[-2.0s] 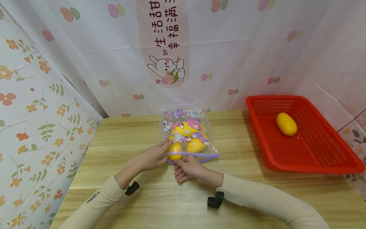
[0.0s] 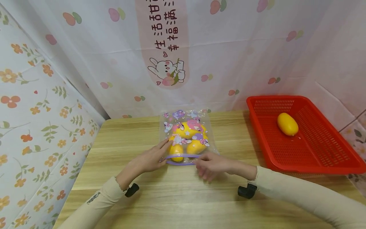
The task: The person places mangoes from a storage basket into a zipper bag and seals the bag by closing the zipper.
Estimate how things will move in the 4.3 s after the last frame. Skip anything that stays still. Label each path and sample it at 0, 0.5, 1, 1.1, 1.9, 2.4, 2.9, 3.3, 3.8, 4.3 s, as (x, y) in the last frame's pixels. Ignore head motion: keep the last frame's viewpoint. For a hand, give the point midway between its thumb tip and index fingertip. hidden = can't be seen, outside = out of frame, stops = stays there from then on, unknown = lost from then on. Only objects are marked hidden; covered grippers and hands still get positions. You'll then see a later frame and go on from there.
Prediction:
right hand: (198, 167) (209, 159) (217, 150) (219, 147) (233, 132) (245, 126) (257, 118) (264, 116) (273, 115) (279, 116)

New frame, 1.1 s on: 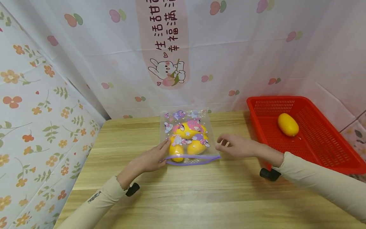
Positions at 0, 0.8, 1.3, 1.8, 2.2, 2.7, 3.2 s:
right hand: (219, 147) (233, 133) (246, 126) (257, 119) (264, 116) (273, 115) (280, 116)

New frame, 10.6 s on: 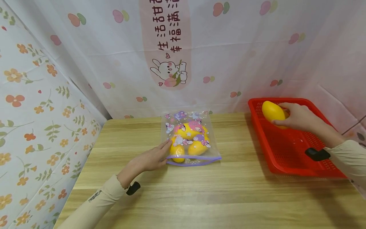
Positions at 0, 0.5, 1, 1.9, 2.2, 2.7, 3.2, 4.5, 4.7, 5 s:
yellow mango: (275, 114) (267, 115) (259, 118) (245, 126) (243, 127) (237, 134) (233, 138) (220, 155) (218, 158) (219, 158)
right hand: (277, 116) (269, 116) (261, 118) (247, 126) (245, 128) (238, 134) (234, 138) (221, 155) (219, 158) (219, 159)

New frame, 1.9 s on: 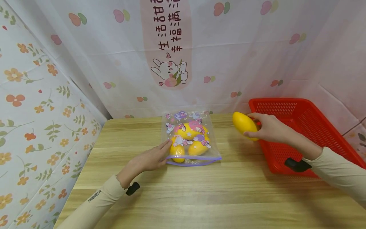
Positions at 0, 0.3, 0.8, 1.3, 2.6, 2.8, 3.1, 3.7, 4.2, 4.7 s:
yellow mango: (246, 126) (243, 127) (238, 134) (233, 138) (221, 155) (219, 158) (219, 158) (215, 166) (213, 171) (210, 174)
right hand: (248, 126) (245, 128) (238, 134) (234, 138) (221, 156) (220, 158) (220, 159) (216, 166) (213, 171) (210, 174)

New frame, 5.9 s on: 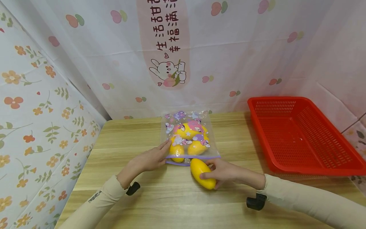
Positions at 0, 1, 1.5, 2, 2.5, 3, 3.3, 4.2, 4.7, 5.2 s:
yellow mango: (203, 174) (198, 169) (197, 167) (197, 165) (196, 165) (195, 166) (195, 166) (194, 165) (192, 163) (192, 162)

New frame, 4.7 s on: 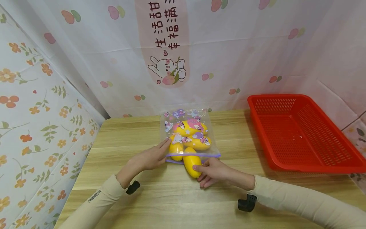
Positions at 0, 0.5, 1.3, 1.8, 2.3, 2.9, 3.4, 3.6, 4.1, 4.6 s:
yellow mango: (192, 162) (192, 161) (191, 157) (191, 157) (190, 157) (190, 156) stops
right hand: (198, 173) (196, 170) (195, 166) (194, 171) (193, 173) (192, 173) (190, 173) (190, 173) (188, 173) (187, 172)

